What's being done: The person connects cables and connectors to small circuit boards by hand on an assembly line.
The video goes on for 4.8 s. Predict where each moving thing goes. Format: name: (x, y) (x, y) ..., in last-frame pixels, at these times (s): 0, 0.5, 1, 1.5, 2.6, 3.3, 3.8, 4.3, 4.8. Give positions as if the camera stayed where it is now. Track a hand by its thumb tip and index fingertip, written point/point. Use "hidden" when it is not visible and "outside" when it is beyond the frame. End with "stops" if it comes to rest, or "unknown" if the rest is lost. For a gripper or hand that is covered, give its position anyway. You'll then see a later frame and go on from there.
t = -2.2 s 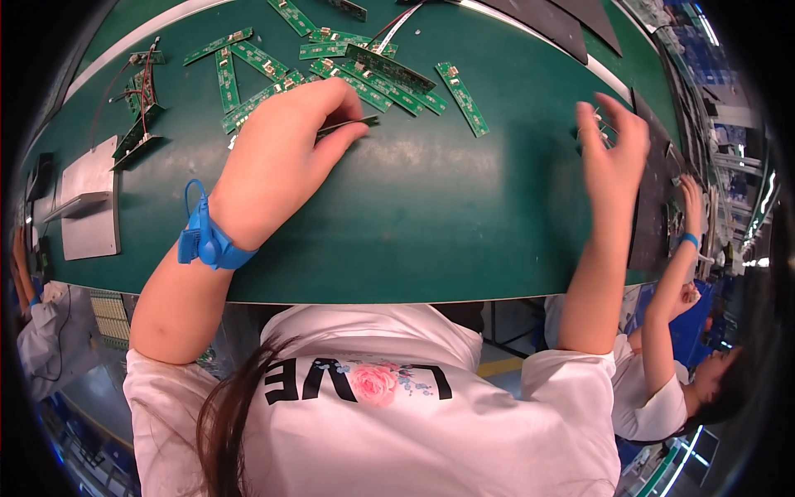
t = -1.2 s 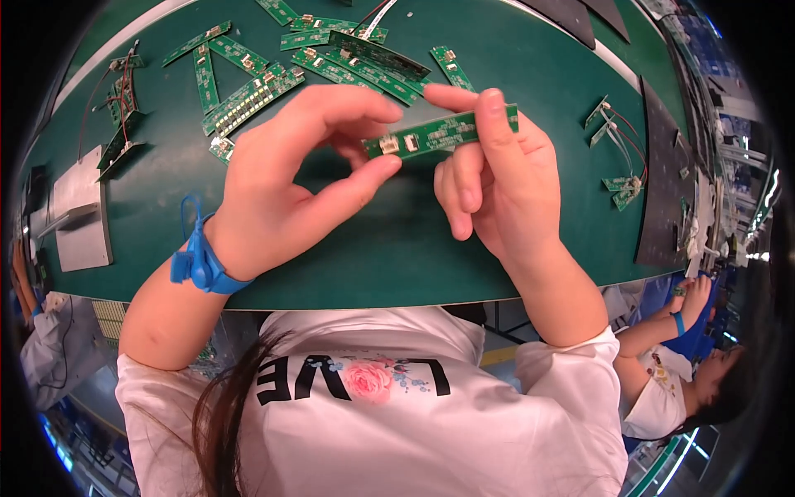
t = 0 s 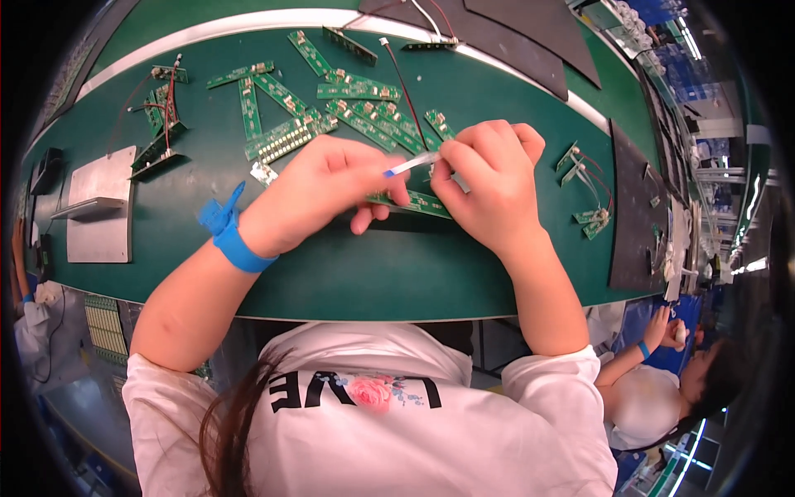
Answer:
narrow green connector board: (412, 203) (419, 217) (418, 214) (415, 176) (411, 180) (411, 180) (409, 178) (406, 175) (403, 173)
green circuit board with ribbon cable and wires: (437, 159) (441, 168) (445, 183) hidden hidden hidden hidden hidden hidden
left hand: (392, 170)/(397, 199) (401, 188)/(397, 210) (398, 199)/(397, 210) (398, 190)/(415, 154) (396, 183)/(407, 163) (397, 184)/(407, 164) unknown
right hand: (442, 159)/(450, 160) (453, 182)/(458, 186) (418, 192)/(421, 189) (449, 180)/(455, 179) (435, 186)/(440, 184) (438, 187)/(442, 185) (438, 186)/(443, 180) (440, 187)/(443, 179) (431, 186)/(435, 181)

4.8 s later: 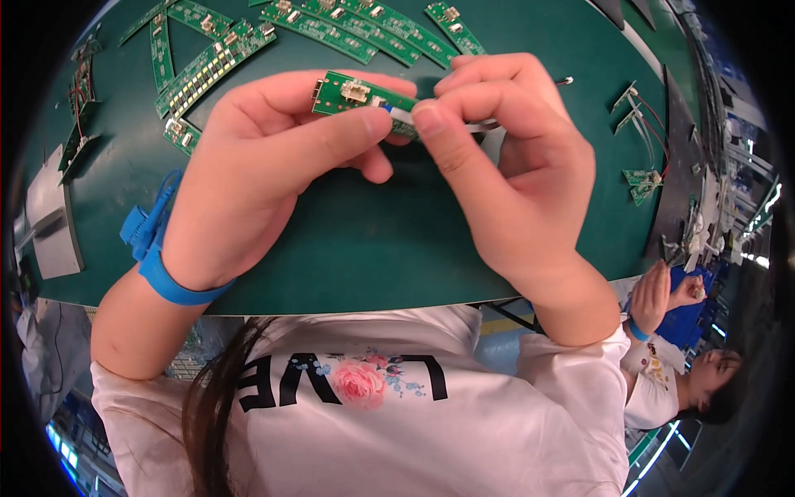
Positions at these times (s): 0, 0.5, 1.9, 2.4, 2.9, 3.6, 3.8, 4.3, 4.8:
narrow green connector board: (379, 102) (368, 87) (343, 109) (339, 129) (565, 143) (628, 163) stops
green circuit board with ribbon cable and wires: hidden (476, 160) (557, 120) (552, 121) (584, 225) (625, 241) stops
pair of green boards joined by cables: (640, 140) (640, 140) (640, 140) (640, 140) (640, 140) (652, 107) (687, 89) (446, 225) (407, 157)
left hand: (364, 121)/(400, 95) (341, 95)/(365, 73) (352, 145)/(381, 18) (323, 151)/(360, 79) (340, 117)/(365, 36) (364, 127)/(396, 98) (347, 120)/(376, 87) (377, 227)/(428, 201) (326, 213)/(388, 126)
right hand: (427, 124)/(434, 116) (507, 67)/(530, 108) (413, 157)/(418, 133) (404, 161)/(404, 153) (597, 134)/(594, 137) (682, 128)/(679, 130) (725, 119)/(722, 116) (440, 198)/(432, 175) (507, 100)/(495, 114)

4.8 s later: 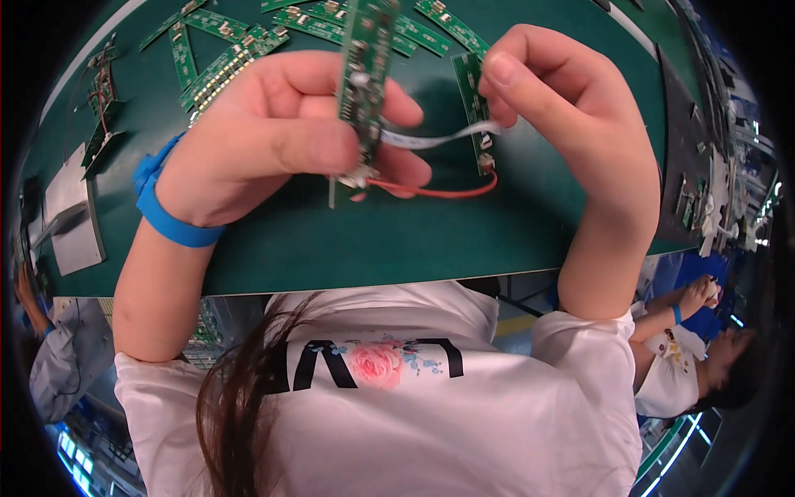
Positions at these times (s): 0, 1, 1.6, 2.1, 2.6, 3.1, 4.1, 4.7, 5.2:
pair of green boards joined by cables: (416, 130) (414, 113) (412, 118) (407, 116) (412, 118) (431, 144) (409, 97) (411, 115) (413, 123)
left hand: (347, 148)/(397, 102) (369, 188)/(390, 83) (401, 200)/(392, 101) (394, 187)/(392, 95) (394, 185)/(393, 98) (404, 228)/(406, 151) (372, 167)/(384, 63) (403, 177)/(390, 82) (411, 177)/(388, 86)
right hand: (496, 71)/(489, 87) (497, 149)/(471, 62) (439, 140)/(439, 144) (450, 132)/(448, 132) (449, 139)/(446, 139) (501, 83)/(501, 84) (483, 84)/(485, 59) (470, 139)/(471, 128) (451, 139)/(459, 132)

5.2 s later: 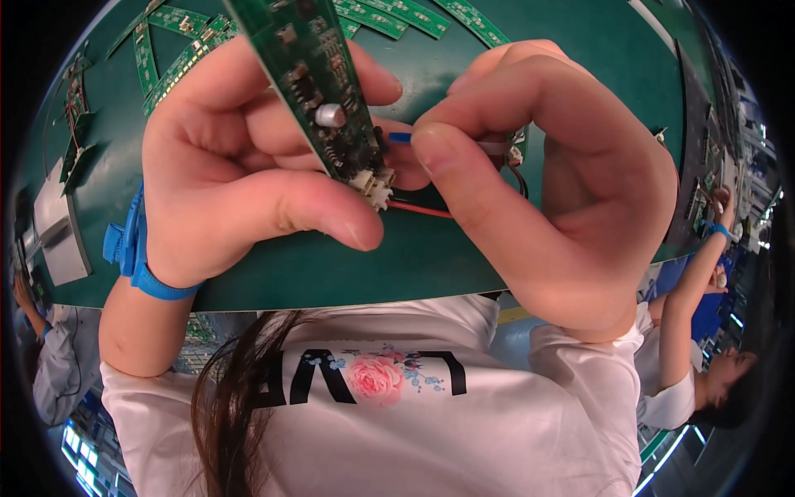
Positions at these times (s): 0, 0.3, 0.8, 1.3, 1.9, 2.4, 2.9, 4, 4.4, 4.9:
pair of green boards joined by cables: (379, 130) (382, 131) (381, 128) (383, 131) (388, 137) (338, 221) (336, 264) (333, 268) (341, 270) (348, 236)
left hand: (360, 228)/(357, 74) (366, 236)/(367, 78) (366, 227)/(364, 76) (366, 228)/(370, 82) (373, 234)/(370, 95) (359, 268)/(368, 152) (364, 280)/(333, 221) (345, 292)/(354, 220) (354, 267)/(349, 206) (372, 293)/(370, 190)
right hand: (436, 149)/(446, 141) (431, 153)/(430, 143) (435, 147)/(436, 137) (433, 149)/(434, 140) (414, 144)/(407, 138) (395, 161)/(397, 143) (404, 245)/(409, 216) (371, 219)/(374, 185) (398, 220)/(399, 202) (396, 209)/(365, 204)

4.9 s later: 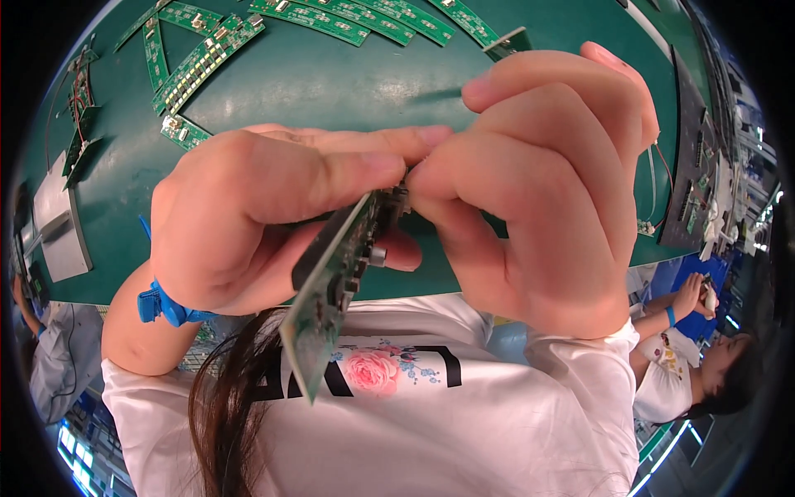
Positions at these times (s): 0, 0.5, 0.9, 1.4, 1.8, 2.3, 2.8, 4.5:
pair of green boards joined by cables: (373, 224) (378, 189) (380, 67) (386, 52) (378, 39) (430, 54) (500, 56) (669, 165)
narrow green connector board: (468, 21) (468, 21) (468, 21) (468, 21) (468, 21) (468, 21) (468, 21) (429, 131)
left hand: (390, 280)/(395, 182) (366, 238)/(365, 130) (335, 98)/(337, 25) (256, 17)/(340, 22) (207, 20)/(321, 14) (282, 120)/(320, 36) (329, 106)/(362, 57) (351, 185)/(358, 161)
right hand: (415, 201)/(397, 192) (440, 158)/(406, 133) (550, 37)/outside (500, 94)/(512, 50) (486, 104)/(494, 72) (660, 75)/outside (687, 101)/(651, 52) (433, 116)/(427, 122)

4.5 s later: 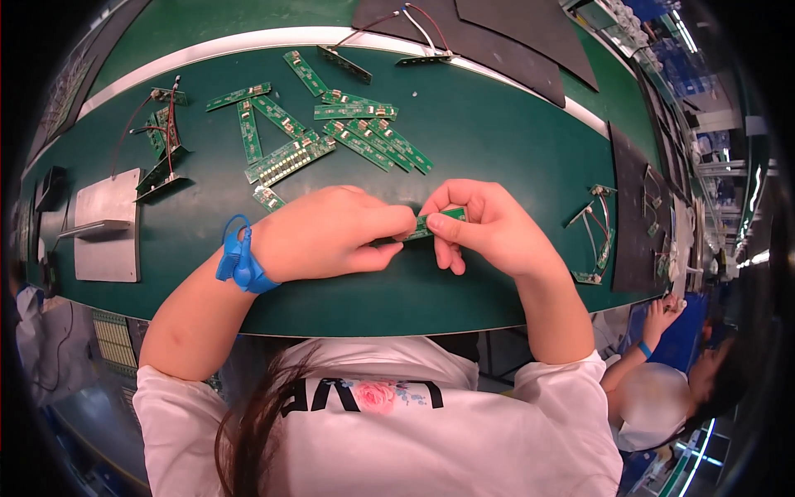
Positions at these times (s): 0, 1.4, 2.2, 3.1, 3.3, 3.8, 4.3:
narrow green connector board: (429, 224) (369, 184) hidden (404, 180) (402, 182) (407, 196) (404, 198)
green circuit board with ribbon cable and wires: (425, 58) (448, 267) (471, 254) (425, 250) (421, 261) (444, 173) (441, 173)
left hand: (384, 254)/(390, 239) (398, 184)/(401, 189) (389, 179)/(401, 184) (388, 198)/(406, 187) (388, 197)/(403, 173) (392, 202)/(401, 182) (392, 204)/(405, 184)
right hand: (430, 216)/(426, 220) (460, 269)/(461, 257) (478, 254)/(481, 246) (428, 195)/(414, 200) (424, 201)/(412, 211) (443, 201)/(445, 192) (429, 217)/(431, 210)

